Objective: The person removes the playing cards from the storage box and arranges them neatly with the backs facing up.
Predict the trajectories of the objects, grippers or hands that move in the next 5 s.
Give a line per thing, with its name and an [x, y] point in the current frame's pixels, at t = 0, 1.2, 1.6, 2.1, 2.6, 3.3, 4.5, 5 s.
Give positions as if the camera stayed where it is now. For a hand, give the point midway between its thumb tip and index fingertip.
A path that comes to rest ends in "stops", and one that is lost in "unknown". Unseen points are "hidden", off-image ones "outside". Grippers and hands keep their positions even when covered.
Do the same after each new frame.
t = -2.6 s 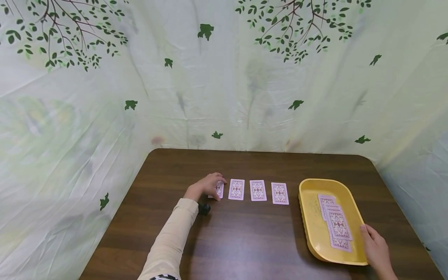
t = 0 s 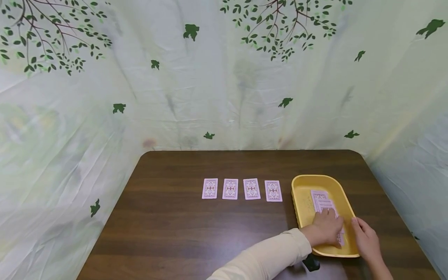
left hand: [334, 236] [332, 234] [331, 234] [327, 219] [325, 223] [323, 226] [332, 228] [331, 232]

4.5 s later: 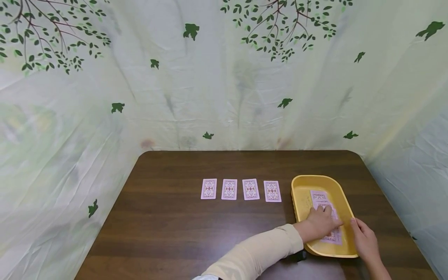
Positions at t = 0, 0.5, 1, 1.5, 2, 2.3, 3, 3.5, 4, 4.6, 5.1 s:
pink-backed playing card: [330, 221] [331, 227] [332, 224] [305, 194] [276, 203] [278, 212] [281, 220] [281, 219] stops
left hand: [331, 228] [330, 232] [329, 227] [302, 194] [272, 204] [272, 217] [277, 222] [277, 220] [278, 219] stops

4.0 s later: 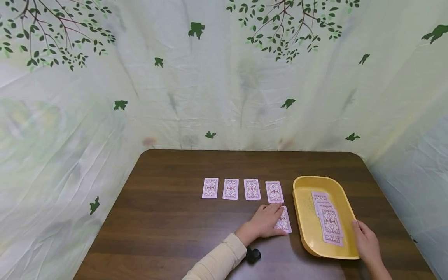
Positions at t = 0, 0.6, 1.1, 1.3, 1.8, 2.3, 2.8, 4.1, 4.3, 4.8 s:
left hand: [279, 220] [279, 219] [279, 216] [282, 214] [308, 207] [332, 228] [332, 234] [328, 228] stops

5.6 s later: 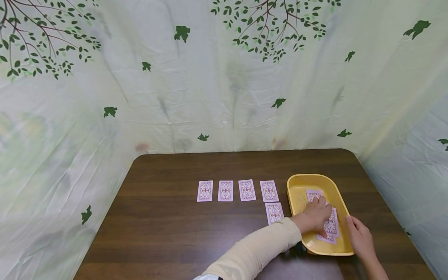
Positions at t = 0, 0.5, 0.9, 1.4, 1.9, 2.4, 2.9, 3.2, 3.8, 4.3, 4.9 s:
pink-backed playing card: [330, 223] [330, 223] [330, 223] [330, 222] [330, 224] [330, 224] [328, 225] [331, 226] [331, 226] [331, 224] [319, 209]
left hand: [321, 225] [321, 225] [321, 226] [320, 226] [318, 226] [319, 227] [318, 226] [321, 226] [328, 229] [328, 230] [313, 208]

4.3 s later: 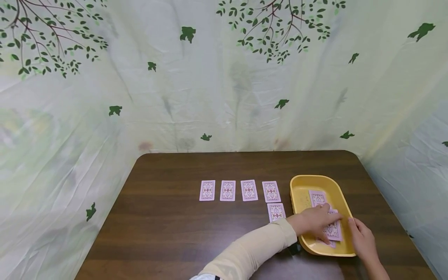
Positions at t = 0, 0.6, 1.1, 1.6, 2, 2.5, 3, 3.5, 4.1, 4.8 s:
pink-backed playing card: [333, 225] [321, 209] [265, 202] [254, 215] stops
left hand: [330, 231] [315, 209] [260, 203] [248, 217] [248, 218] [248, 216] [249, 212] [273, 206] [307, 216] [324, 229]

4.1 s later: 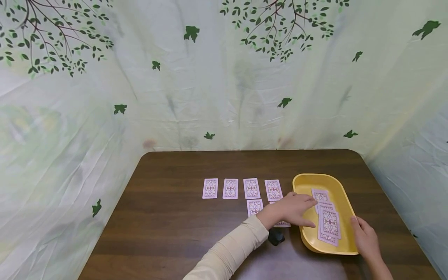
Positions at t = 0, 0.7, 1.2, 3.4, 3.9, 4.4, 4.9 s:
pink-backed playing card: [331, 224] [331, 224] [331, 224] [333, 225] [332, 227] [328, 224] [274, 217]
left hand: [310, 214] [326, 227] [324, 230] [332, 229] [333, 233] [327, 230] [274, 221]

